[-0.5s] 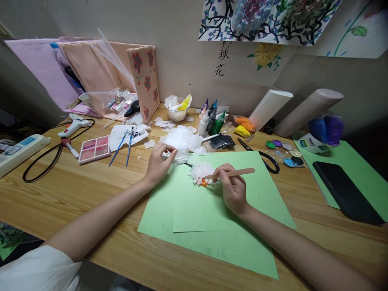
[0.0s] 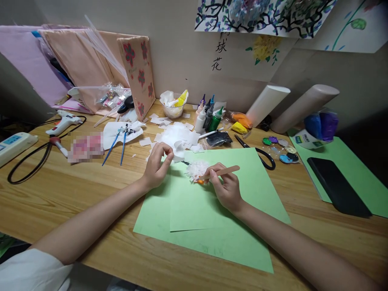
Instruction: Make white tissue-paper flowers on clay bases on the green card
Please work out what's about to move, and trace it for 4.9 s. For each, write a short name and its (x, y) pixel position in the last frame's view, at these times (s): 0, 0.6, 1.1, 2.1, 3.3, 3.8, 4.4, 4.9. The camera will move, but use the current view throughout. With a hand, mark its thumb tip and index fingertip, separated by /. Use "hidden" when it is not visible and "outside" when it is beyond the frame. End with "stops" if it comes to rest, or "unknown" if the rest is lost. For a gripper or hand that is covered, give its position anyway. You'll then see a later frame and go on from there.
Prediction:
wooden craft stick: (221, 172) (220, 171) (231, 174) (214, 175) (216, 181) (218, 177) (235, 170) (236, 169)
white tissue square: (178, 154) (184, 170) (194, 184) (195, 179) hidden hidden hidden hidden
left hand: (172, 154)/(172, 157) (182, 161)/(182, 163) (197, 178)/(195, 179) (197, 180)/(192, 175) (192, 174)/(191, 174) (186, 168)/(187, 162) (185, 165)/(188, 148) (183, 162)/(184, 160)
right hand: (211, 171)/(206, 179) (211, 170)/(205, 177) (220, 172)/(213, 177) (202, 175)/(198, 178) (205, 178)/(200, 182) (207, 175)/(202, 180) (227, 167)/(220, 174) (227, 167)/(220, 174)

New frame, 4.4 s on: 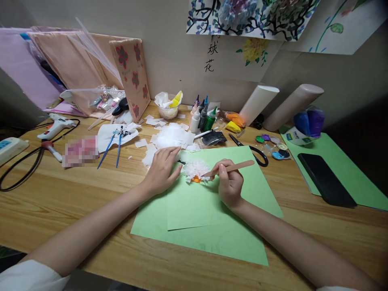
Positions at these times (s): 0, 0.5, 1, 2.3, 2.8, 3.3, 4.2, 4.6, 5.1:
wooden craft stick: (229, 168) (230, 167) (230, 181) (212, 173) (210, 172) (211, 171) (225, 171) (217, 179) (215, 172)
white tissue square: hidden (182, 163) (196, 183) (192, 174) hidden hidden hidden hidden hidden
left hand: (181, 165)/(184, 148) (178, 162)/(180, 160) (194, 174)/(193, 168) (187, 165)/(189, 164) unknown
right hand: (221, 165)/(215, 172) (222, 165)/(215, 172) (217, 177)/(212, 184) (202, 172)/(199, 175) (203, 171)/(199, 175) (202, 172)/(198, 175) (215, 169)/(210, 177) (206, 176)/(203, 181) (205, 171)/(201, 176)

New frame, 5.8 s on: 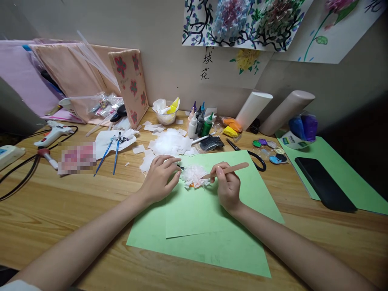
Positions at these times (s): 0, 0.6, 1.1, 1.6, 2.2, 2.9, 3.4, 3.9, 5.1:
wooden craft stick: (226, 171) (232, 168) (231, 171) (221, 170) (212, 170) (214, 169) (226, 164) (225, 164) (218, 180)
white tissue square: hidden hidden hidden hidden hidden hidden hidden (172, 162) (199, 204)
left hand: (179, 173)/(183, 172) (184, 190)/(197, 174) (197, 200)/(208, 183) (186, 181)/(194, 179) (181, 172)/(183, 176) (183, 173)/(185, 178) (174, 171)/(171, 165) (174, 165)/(172, 164) (199, 201)/(199, 202)
right hand: (218, 168)/(212, 177) (227, 163)/(220, 172) (224, 169)/(217, 177) (214, 169)/(210, 177) (205, 173)/(203, 179) (207, 171)/(205, 179) (221, 161)/(215, 170) (220, 161)/(215, 170) (207, 179)/(202, 185)

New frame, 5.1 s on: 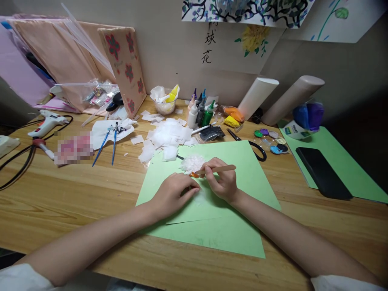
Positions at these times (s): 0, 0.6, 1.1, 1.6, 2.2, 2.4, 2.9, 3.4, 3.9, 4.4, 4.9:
wooden craft stick: (217, 169) (214, 179) (208, 173) (211, 173) (219, 171) (219, 171) (224, 171) (217, 174) (212, 168) (225, 180) (209, 177)
white tissue square: (198, 192) (191, 180) (191, 174) hidden hidden hidden hidden hidden hidden hidden hidden
white tissue square: hidden hidden hidden hidden hidden hidden (159, 151) (171, 162) (182, 171) (190, 182) (189, 178)
left hand: (198, 189)/(198, 191) (190, 173)/(189, 173) (188, 171)/(189, 172) (187, 171)/(187, 171) (175, 161)/(171, 154) (173, 158)/(171, 157) (163, 147)/(164, 149) (171, 159)/(170, 157) (180, 162)/(181, 164) (189, 174)/(191, 175) (187, 170)/(189, 171)
right hand: (206, 169)/(202, 175) (202, 176)/(196, 181) (196, 172)/(192, 176) (199, 172)/(194, 176) (207, 169)/(203, 175) (208, 168)/(203, 175) (212, 167)/(207, 175) (205, 173)/(201, 180) (202, 168)/(197, 172) (209, 174)/(203, 180) (197, 176)/(192, 178)

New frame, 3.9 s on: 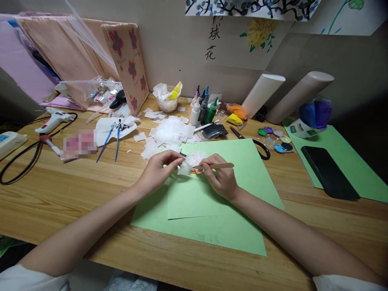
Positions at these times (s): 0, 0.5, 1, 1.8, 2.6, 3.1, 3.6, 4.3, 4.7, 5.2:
wooden craft stick: (215, 166) (227, 177) (211, 174) (209, 169) (219, 167) (221, 168) (220, 167) (218, 167) (226, 176) (214, 169)
white tissue square: (184, 168) (192, 179) (191, 175) hidden hidden hidden hidden hidden hidden hidden
white tissue square: hidden hidden hidden hidden hidden (167, 148) (170, 151) (200, 183) (198, 174) (196, 170)
left hand: (183, 158)/(183, 161) (191, 171)/(193, 172) (189, 167)/(190, 168) (185, 161)/(185, 166) (180, 164)/(179, 154) (170, 153)/(170, 145) (166, 150)/(168, 145) (197, 179)/(197, 178) (195, 170)/(194, 169) (191, 164)/(191, 165)
right hand: (204, 165)/(199, 169) (211, 172)/(205, 177) (199, 173)/(194, 175) (198, 169)/(194, 172) (208, 166)/(201, 170) (210, 165)/(204, 171) (210, 165)/(205, 170) (207, 165)/(203, 170) (213, 170)/(207, 175) (203, 168)/(199, 171)

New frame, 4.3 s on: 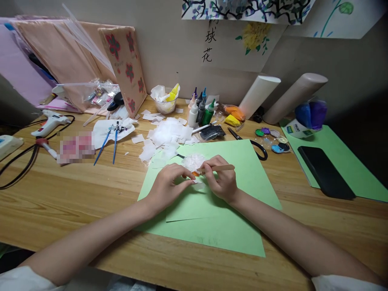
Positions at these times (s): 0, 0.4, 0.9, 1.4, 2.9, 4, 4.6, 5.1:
wooden craft stick: (216, 168) (224, 177) (212, 171) (212, 168) (218, 142) (222, 177) (214, 172) (217, 174)
small green card: (190, 199) (190, 199) (190, 199) (190, 199) (190, 199) (198, 189) (194, 186) (194, 186)
white tissue square: (198, 184) (197, 176) (194, 172) hidden hidden hidden hidden hidden
white tissue square: hidden hidden hidden hidden (167, 147) (196, 175) (193, 166) hidden
left hand: (196, 181)/(195, 180) (193, 171)/(192, 171) (189, 166)/(189, 167) (185, 163)/(185, 166) (169, 152)/(167, 150) (192, 167)/(191, 167) (184, 159)/(186, 156) (175, 155)/(179, 156)
right hand: (205, 167)/(201, 171) (211, 171)/(205, 176) (201, 169)/(197, 172) (201, 167)/(197, 171) (211, 137)/(209, 145) (211, 175)/(206, 180) (205, 172)/(198, 173) (207, 172)/(199, 174)

